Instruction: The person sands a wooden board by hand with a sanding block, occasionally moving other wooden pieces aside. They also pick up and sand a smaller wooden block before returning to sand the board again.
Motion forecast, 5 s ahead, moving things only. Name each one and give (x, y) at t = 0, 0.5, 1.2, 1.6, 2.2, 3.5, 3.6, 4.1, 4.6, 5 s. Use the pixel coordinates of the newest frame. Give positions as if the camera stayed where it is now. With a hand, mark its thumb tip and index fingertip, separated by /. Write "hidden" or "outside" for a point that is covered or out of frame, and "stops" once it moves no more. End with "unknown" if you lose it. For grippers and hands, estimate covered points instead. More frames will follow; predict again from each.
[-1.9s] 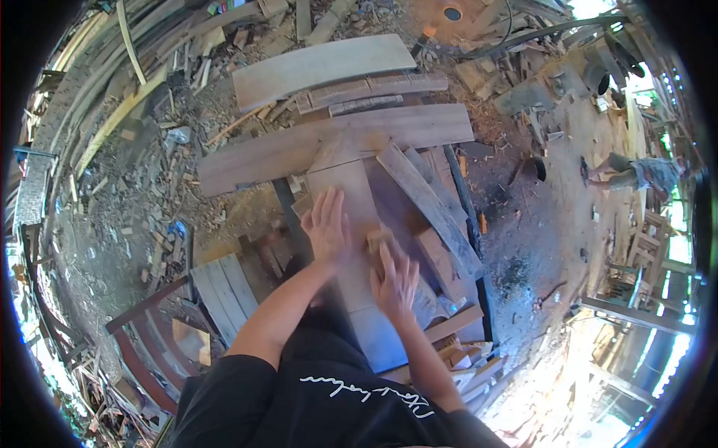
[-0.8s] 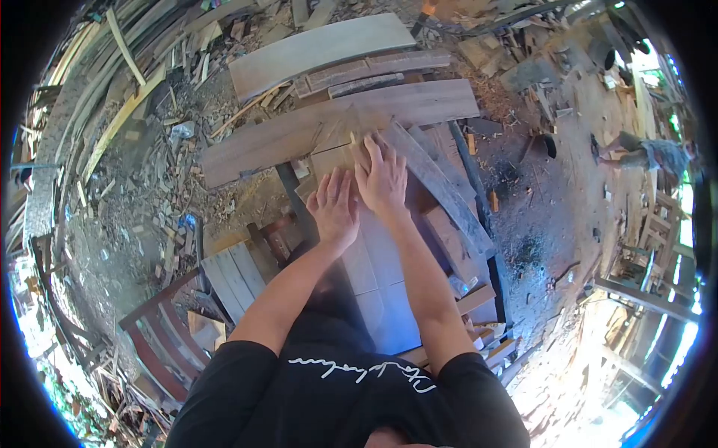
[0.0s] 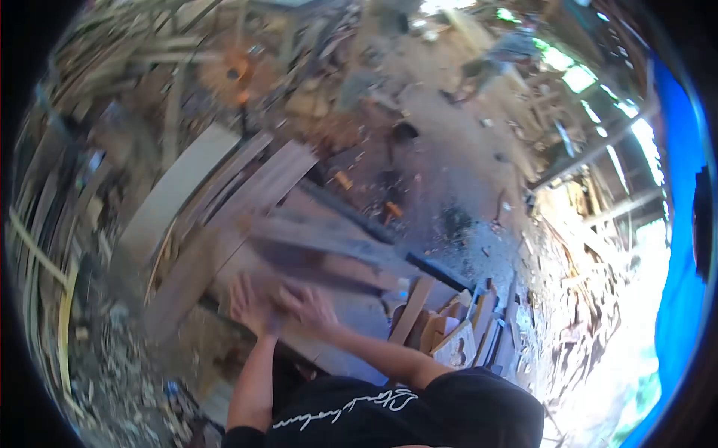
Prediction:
wooden sanding block wrapped in brown sandpaper: (296, 302) (321, 319) (311, 311) (310, 313) (309, 310) (310, 309) (309, 308) (309, 309) (314, 309) (342, 310)
left hand: (262, 290)/(246, 275) (256, 292)/(243, 278) (251, 294)/(237, 284) (279, 326)/(258, 319) (310, 331)/(304, 325) (300, 323)/(293, 326) (300, 321)/(287, 323) (294, 323)/(292, 330) (306, 331)/(299, 335) (288, 333)/(266, 334)
right hand: (292, 312)/(281, 290) (316, 330)/(305, 308) (306, 328)/(295, 304) (307, 329)/(295, 304) (308, 323)/(295, 301) (310, 324)/(299, 302) (309, 323)/(299, 302) (311, 324)/(299, 302) (307, 320)/(300, 299) (352, 293)/(325, 297)

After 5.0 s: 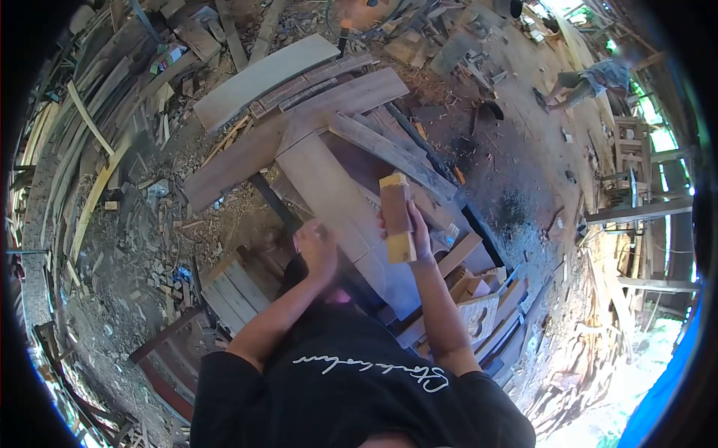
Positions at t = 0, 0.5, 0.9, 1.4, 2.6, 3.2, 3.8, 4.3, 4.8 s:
wooden sanding block wrapped in brown sandpaper: (396, 216) (381, 252) (392, 255) (394, 269) (324, 149) (345, 162) (344, 165) (370, 217) (352, 190)
left hand: (331, 227)/(308, 221) (369, 227)/(371, 226) (379, 234)/(382, 228) (402, 256)/(397, 244) (303, 167)/(287, 150) stops
right hand: (412, 202)/(384, 199) (399, 237)/(364, 242) (393, 259)/(411, 230) (403, 276)/(401, 260) (327, 168)/(320, 145) (344, 182)/(339, 157) (343, 185)/(337, 161) (370, 238)/(363, 214) (354, 216)/(347, 188)

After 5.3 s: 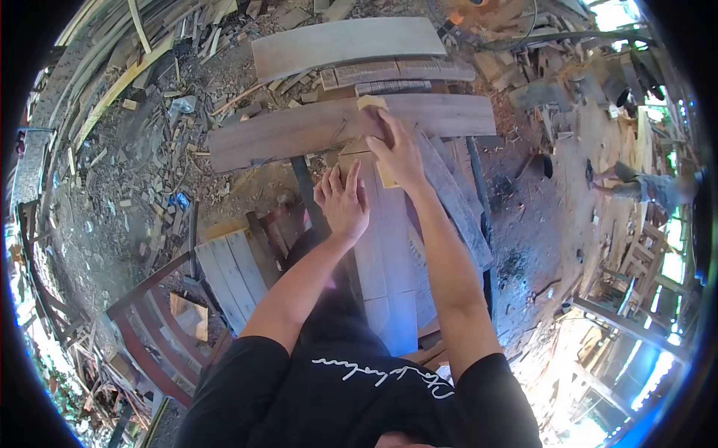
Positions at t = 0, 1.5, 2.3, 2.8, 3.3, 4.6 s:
wooden sanding block wrapped in brown sandpaper: (380, 137) (403, 317) (387, 287) (383, 234) (370, 174) (383, 185)
left hand: (358, 182)/(355, 160) (401, 296)/(392, 283) (358, 205)/(342, 180) (349, 195)/(342, 170) (352, 210)/(333, 185) (352, 182)/(339, 156)
right hand: (370, 140)/(383, 110) (409, 323)/(401, 305) (377, 303)/(387, 280) (375, 250)/(383, 226) (367, 186)/(374, 156) (373, 197)/(380, 169)

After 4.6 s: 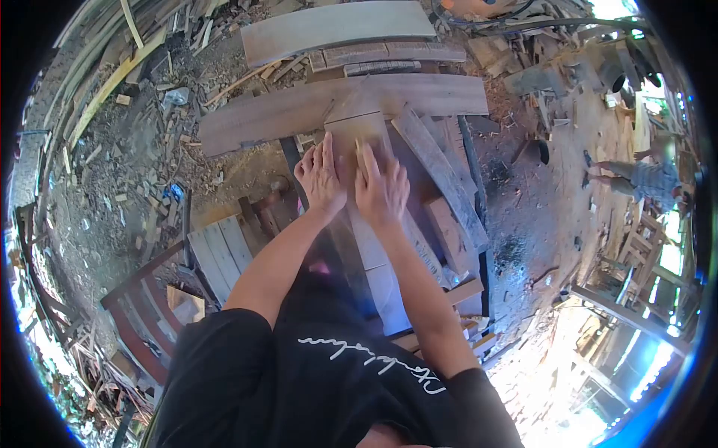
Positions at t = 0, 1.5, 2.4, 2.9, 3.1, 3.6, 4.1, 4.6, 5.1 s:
wooden sanding block wrapped in brown sandpaper: (371, 160) (365, 177) (385, 250) (375, 216) (393, 259) (373, 200) (395, 279) (366, 149) (364, 173)
left hand: (341, 159)/(327, 133) (340, 162)/(324, 137) (335, 160)/(323, 139) (335, 161)/(324, 142) (333, 160)/(325, 143) (339, 164)/(325, 143) (355, 185)/(339, 158) (346, 180)/(333, 156) (342, 181)/(329, 157)
right hand: (362, 173)/(367, 144) (356, 190)/(362, 159) (372, 265)/(379, 241) (364, 231)/(370, 203) (380, 279)/(386, 254) (364, 216)/(370, 186) (382, 290)/(393, 270) (358, 166)/(360, 135) (357, 190)/(359, 161)

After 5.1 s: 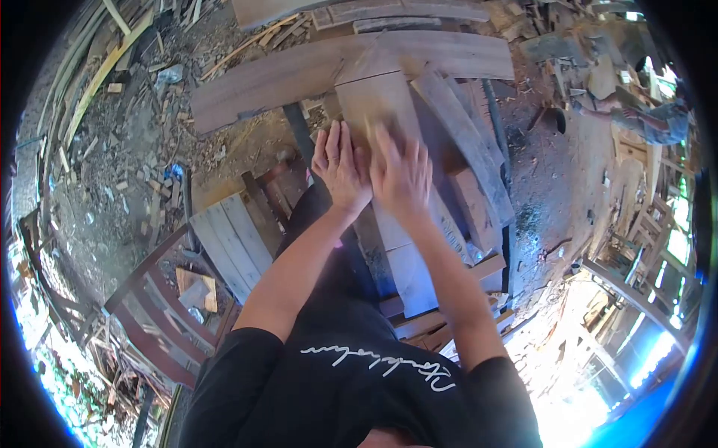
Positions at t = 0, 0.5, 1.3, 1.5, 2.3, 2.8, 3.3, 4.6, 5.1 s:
wooden sanding block wrapped in brown sandpaper: (385, 142) (412, 231) (388, 158) (367, 85) (404, 199) (396, 161) (402, 151) (419, 255) (422, 254)
right hand: (377, 162)/(379, 128) (399, 242)/(406, 214) (378, 178)/(378, 144) (360, 106)/(360, 72) (396, 219)/(396, 193) (390, 175)/(392, 144) (392, 169)/(397, 136) (408, 266)/(411, 244) (411, 267)/(413, 246)

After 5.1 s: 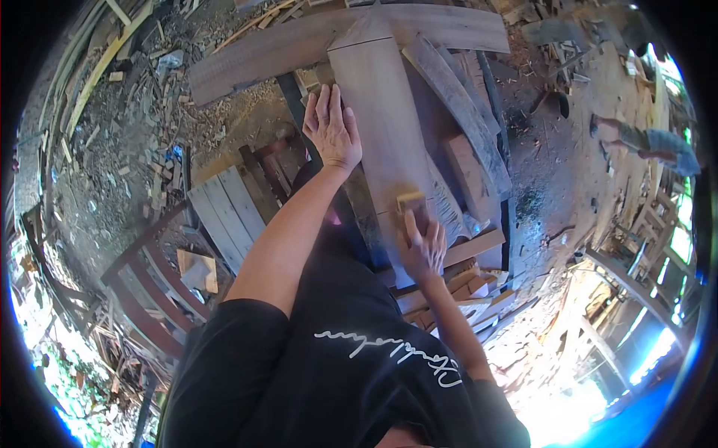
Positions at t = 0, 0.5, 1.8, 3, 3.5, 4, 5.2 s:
wooden sanding block wrapped in brown sandpaper: (414, 217) (424, 226) (407, 156) (390, 143) (388, 135) (385, 115) (443, 253)
left hand: (349, 111)/(335, 86) (347, 104)/(333, 80) (342, 79)/(332, 76) (342, 78)/(333, 78) (342, 78)/(332, 80) (343, 80)/(333, 75) (393, 194)/(397, 157)
right hand: (403, 232)/(404, 209) (407, 243)/(417, 221) (394, 172)/(400, 143) (378, 159)/(386, 128) (378, 152)/(384, 121) (376, 132)/(382, 101) (423, 254)/(448, 239)

